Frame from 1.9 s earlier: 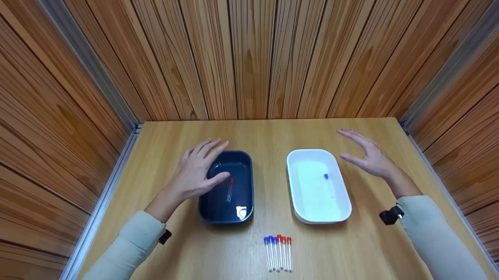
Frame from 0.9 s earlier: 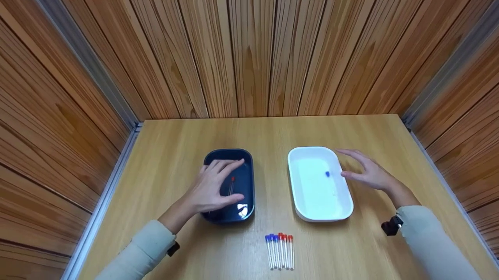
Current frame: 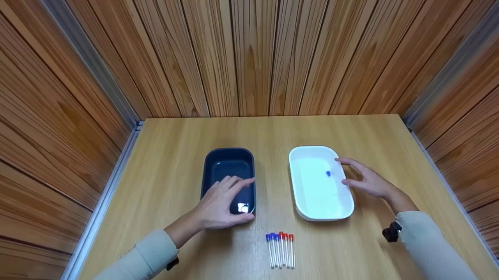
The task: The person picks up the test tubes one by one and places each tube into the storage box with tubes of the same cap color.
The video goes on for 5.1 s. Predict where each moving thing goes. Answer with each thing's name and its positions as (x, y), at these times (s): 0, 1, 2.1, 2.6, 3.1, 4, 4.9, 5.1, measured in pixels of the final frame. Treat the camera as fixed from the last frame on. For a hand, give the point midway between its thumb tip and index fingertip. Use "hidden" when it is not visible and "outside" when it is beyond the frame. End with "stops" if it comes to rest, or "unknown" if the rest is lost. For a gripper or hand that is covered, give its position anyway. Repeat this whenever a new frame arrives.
blue-capped test tube: (270, 251) (270, 251) (270, 251) (270, 251) (271, 249) (272, 245) (288, 218) (293, 210)
left hand: (260, 197) (272, 232) (279, 246) (278, 249) (278, 251) (278, 247) (294, 218) (299, 212)

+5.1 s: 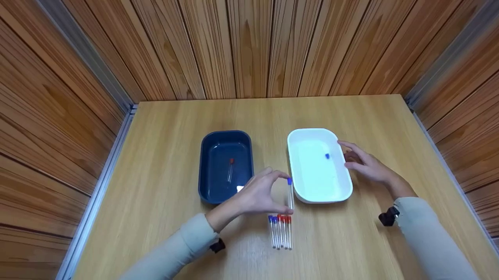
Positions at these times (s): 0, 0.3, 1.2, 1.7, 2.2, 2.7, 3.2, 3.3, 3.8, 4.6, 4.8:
blue-capped test tube: (291, 194) (300, 181) (318, 152) (325, 144) (324, 146) (324, 148) (324, 155) (324, 156) (323, 159) (322, 161) (323, 163)
left hand: (297, 194) (306, 181) (322, 153) (329, 144) (328, 145) (328, 149) (328, 157) (328, 158) (327, 159) stops

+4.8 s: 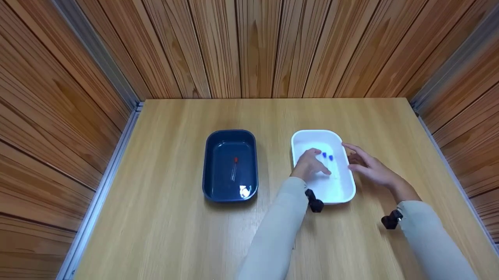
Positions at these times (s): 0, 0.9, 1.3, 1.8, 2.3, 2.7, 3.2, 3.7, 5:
left hand: (329, 163) (333, 152) (330, 145) (322, 143) (312, 155) (304, 176) (294, 194) (282, 216) (281, 231)

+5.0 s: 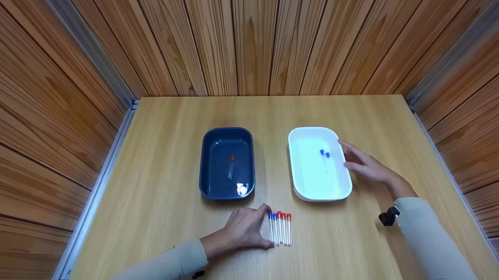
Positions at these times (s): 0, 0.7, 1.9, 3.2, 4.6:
blue-capped test tube: (271, 229) (273, 227) (283, 201) (315, 168) (326, 140)
left hand: (278, 228) (279, 227) (290, 201) (319, 168) (329, 140)

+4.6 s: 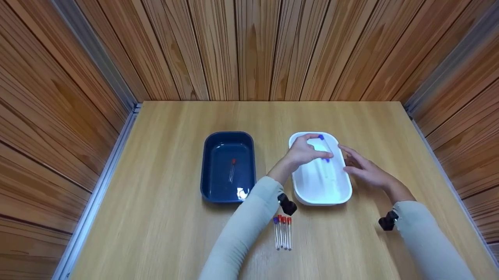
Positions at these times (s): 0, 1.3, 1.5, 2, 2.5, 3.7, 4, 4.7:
blue-capped test tube: (326, 145) (323, 156) (323, 157) (323, 159) (323, 161) stops
left hand: (329, 145) (327, 158) (326, 158) (327, 160) (326, 162) (326, 163) (334, 157) (330, 158)

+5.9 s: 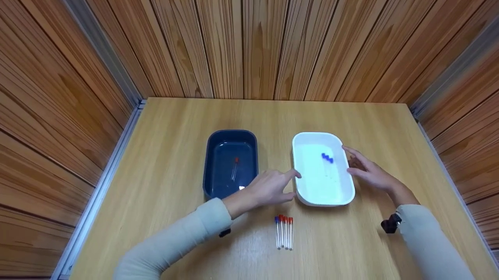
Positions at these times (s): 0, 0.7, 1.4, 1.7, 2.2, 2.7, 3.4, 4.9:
blue-capped test tube: (278, 233) (278, 233) (278, 233) (278, 233) (279, 232) (278, 228) (279, 218) (323, 176)
left hand: (302, 188) (286, 226) (283, 234) (283, 235) (284, 234) (285, 230) (286, 219) (328, 177)

